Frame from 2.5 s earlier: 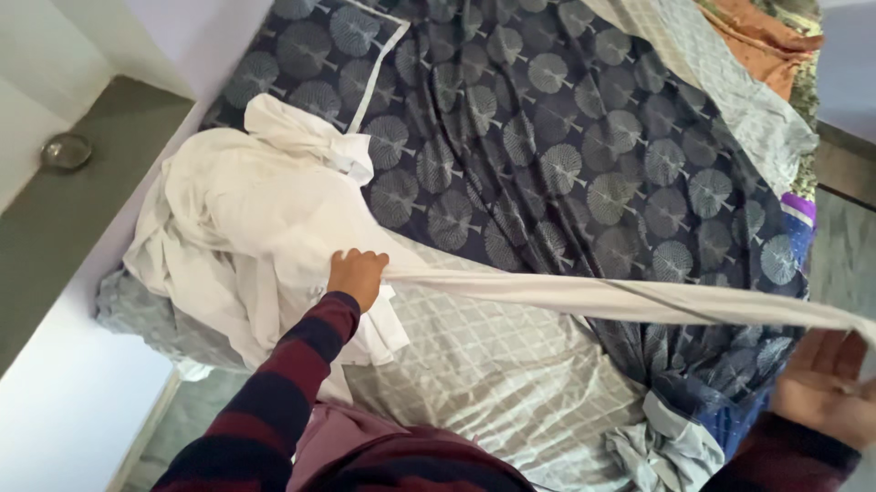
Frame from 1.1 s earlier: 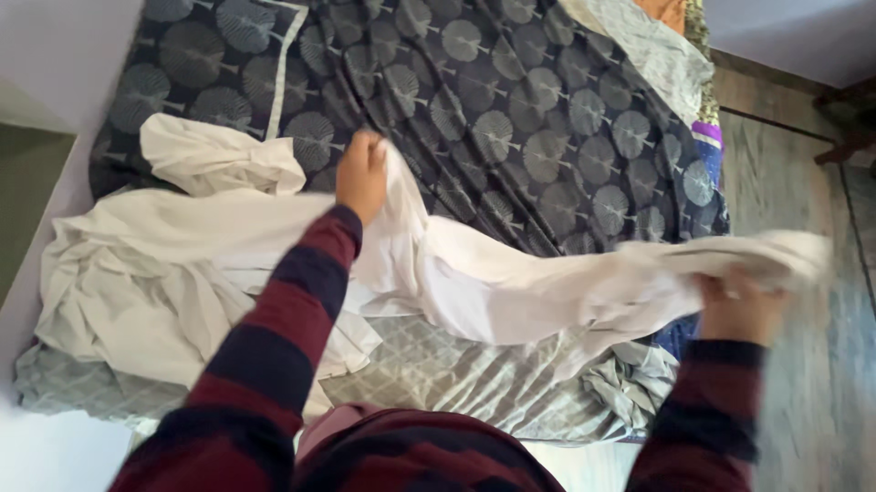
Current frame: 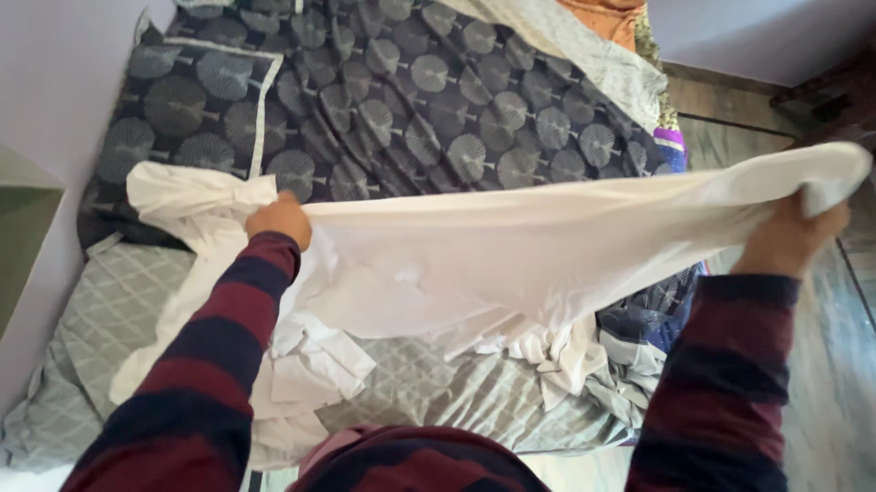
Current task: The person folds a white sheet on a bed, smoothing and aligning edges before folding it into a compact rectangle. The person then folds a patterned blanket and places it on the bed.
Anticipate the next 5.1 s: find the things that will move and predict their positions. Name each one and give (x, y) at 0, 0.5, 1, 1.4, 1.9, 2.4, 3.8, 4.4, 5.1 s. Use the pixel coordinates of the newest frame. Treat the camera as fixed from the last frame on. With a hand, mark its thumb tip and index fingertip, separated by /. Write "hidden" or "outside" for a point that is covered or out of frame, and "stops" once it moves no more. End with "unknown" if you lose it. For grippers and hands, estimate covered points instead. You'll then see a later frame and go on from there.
white sheet with thin dark stripe: (458, 273) (504, 174) (432, 300) (470, 271) (492, 242) (525, 151) (421, 288) (429, 282) (439, 241)
left hand: (298, 215)/(286, 204) (413, 25)/outside (360, 238)/(365, 227) (493, 266)/(463, 179) (327, 275)/(320, 270) outside (343, 276)/(344, 280) (418, 236)/(420, 226) (471, 182)/(472, 175)
right hand: (757, 179)/(761, 172) (798, 134)/(805, 114) (516, 339)/(511, 312) (531, 205)/(530, 186) (726, 143)/(725, 125) (733, 116)/(763, 70) (516, 291)/(503, 279) (489, 247)/(486, 231) (479, 189)/(489, 179)

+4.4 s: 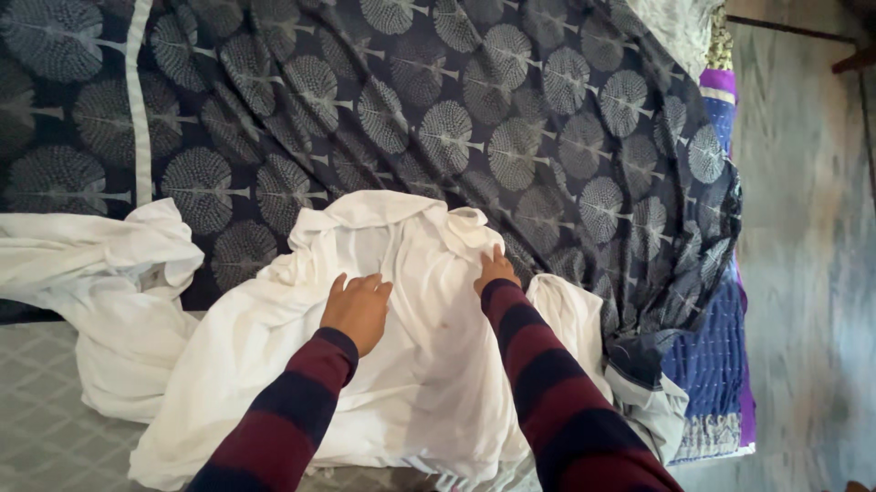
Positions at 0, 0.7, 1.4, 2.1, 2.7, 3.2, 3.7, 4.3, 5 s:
white sheet with thin dark stripe: (397, 348) outside outside outside outside outside outside (251, 421) outside
left hand: (382, 306)/(386, 285) (474, 398)/(477, 377) unknown
right hand: (483, 279)/(481, 253) (489, 407)/(511, 383) outside outside outside (867, 434)/(850, 394) outside outside outside

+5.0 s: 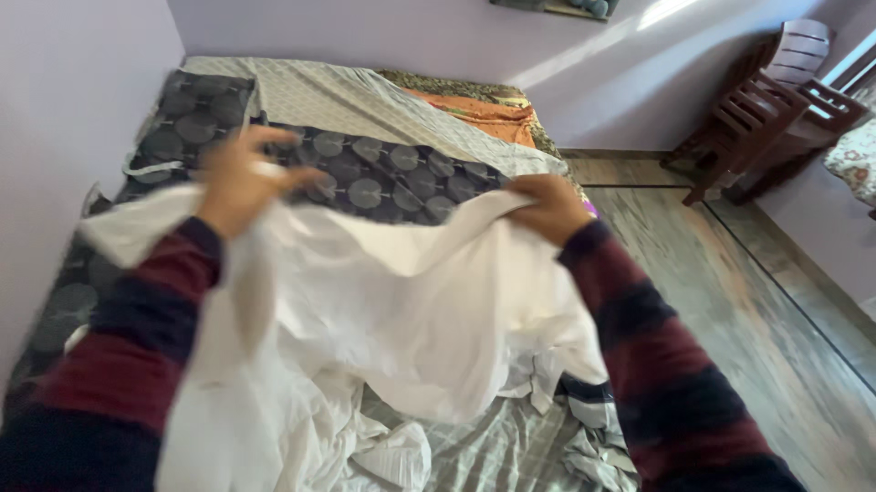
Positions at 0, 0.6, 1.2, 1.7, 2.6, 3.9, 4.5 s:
white sheet with thin dark stripe: (363, 314) (368, 293) (342, 288) (340, 330) (353, 357) (355, 370) (375, 284)
left hand: (308, 182)/(281, 145) (277, 136)/(276, 134) (179, 139)/(177, 140) (331, 191)/(352, 163) (419, 216)/(415, 203) (384, 208)/(374, 194) (231, 125)/(235, 113)
right hand: (512, 211)/(511, 187) (555, 236)/(545, 220) (634, 230)/(633, 227) (616, 206)/(601, 176) (435, 204)/(423, 197) (412, 215)/(396, 201) (515, 99)/(510, 78)

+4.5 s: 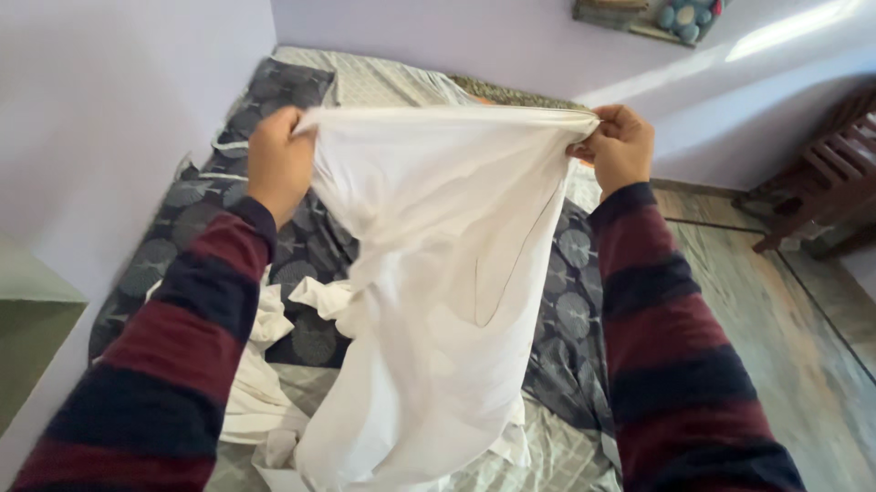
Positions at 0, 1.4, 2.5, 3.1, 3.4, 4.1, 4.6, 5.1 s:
white sheet with thin dark stripe: (431, 301) (420, 230) (399, 333) (406, 365) (415, 367) (424, 378) (455, 386) (466, 394)
left hand: (325, 138)/(329, 128) outside (381, 142)/(373, 135) (315, 194)/(325, 187) (309, 246)/(326, 227) (360, 262)/(356, 255) (481, 324)/(472, 337) (549, 310)/(547, 308)
right hand: (592, 135)/(589, 114) (747, 52)/(746, 22) (450, 160)/(444, 152) (502, 182)/(497, 174) (565, 173)/(559, 180) (630, 243)/(602, 232) (603, 258)/(578, 244) (564, 291)/(533, 283)

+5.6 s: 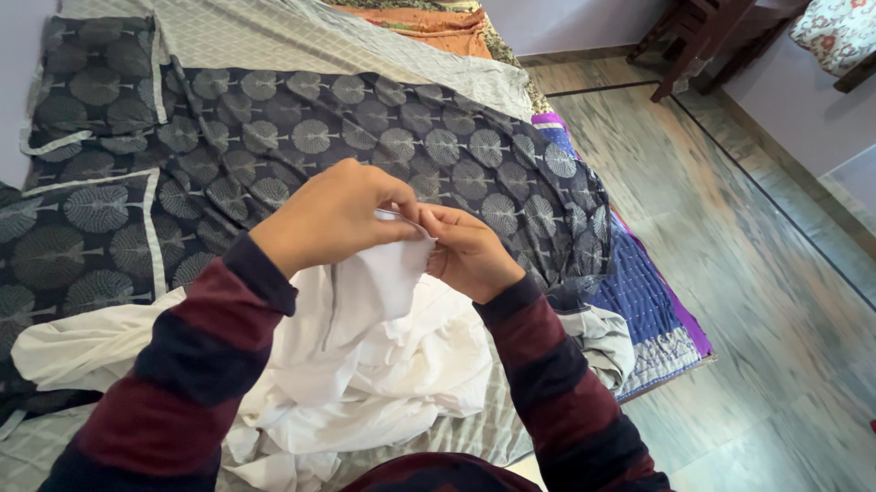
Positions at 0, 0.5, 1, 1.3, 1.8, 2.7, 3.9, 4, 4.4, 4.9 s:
white sheet with thin dark stripe: (370, 355) (364, 357) (342, 351) (347, 346) (366, 323) (391, 316) (376, 101) (370, 84) (382, 111) (390, 177)
left hand: (414, 233)/(413, 216) (404, 224)/(382, 227) (398, 255)/(412, 249) (377, 269)/(379, 264) (359, 239)/(360, 255) (365, 304)/(357, 289) outside outside outside outside
right hand: (434, 213)/(395, 212) (413, 236)/(390, 225) (453, 151)/(435, 167) (511, 106)/(492, 125) (625, 66)/(609, 80) (783, 11)/(766, 24) outside outside outside outside

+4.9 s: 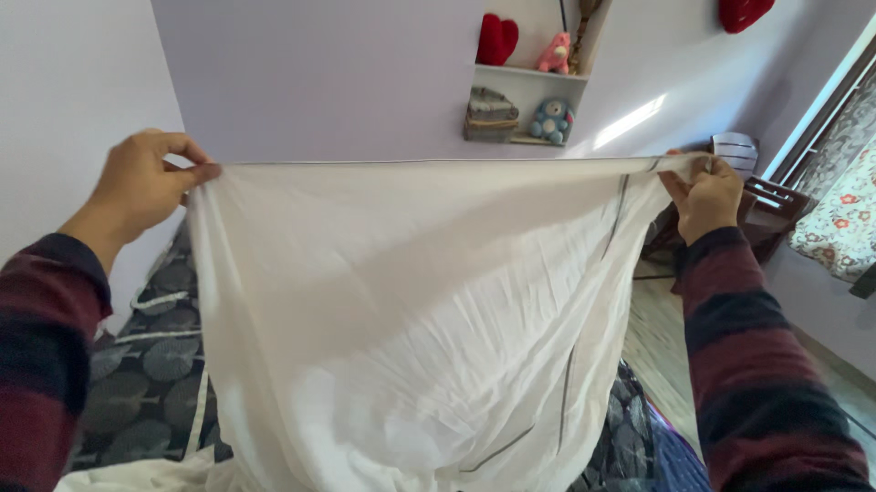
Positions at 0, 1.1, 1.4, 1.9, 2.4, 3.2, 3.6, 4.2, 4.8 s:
white sheet with thin dark stripe: (418, 335) (421, 406) (420, 415) (417, 436) (414, 415) (389, 461) (396, 436) (397, 424) (400, 422)
left hand: (214, 166)/(204, 168) (272, 338)/(265, 329) (271, 351)/(269, 347) (276, 410)/(281, 398) (288, 330)/(287, 332) (424, 355)/(418, 357) (372, 401)/(369, 395) outside/(356, 488) (352, 423)/(364, 381)
right hand: (696, 166)/(686, 156) (693, 257)/(679, 254) (687, 270)/(669, 269) (696, 286)/(678, 284) (659, 290)/(646, 286) (450, 341)/(443, 342) (507, 291)/(498, 291) (526, 264)/(517, 267) (520, 271)/(512, 274)

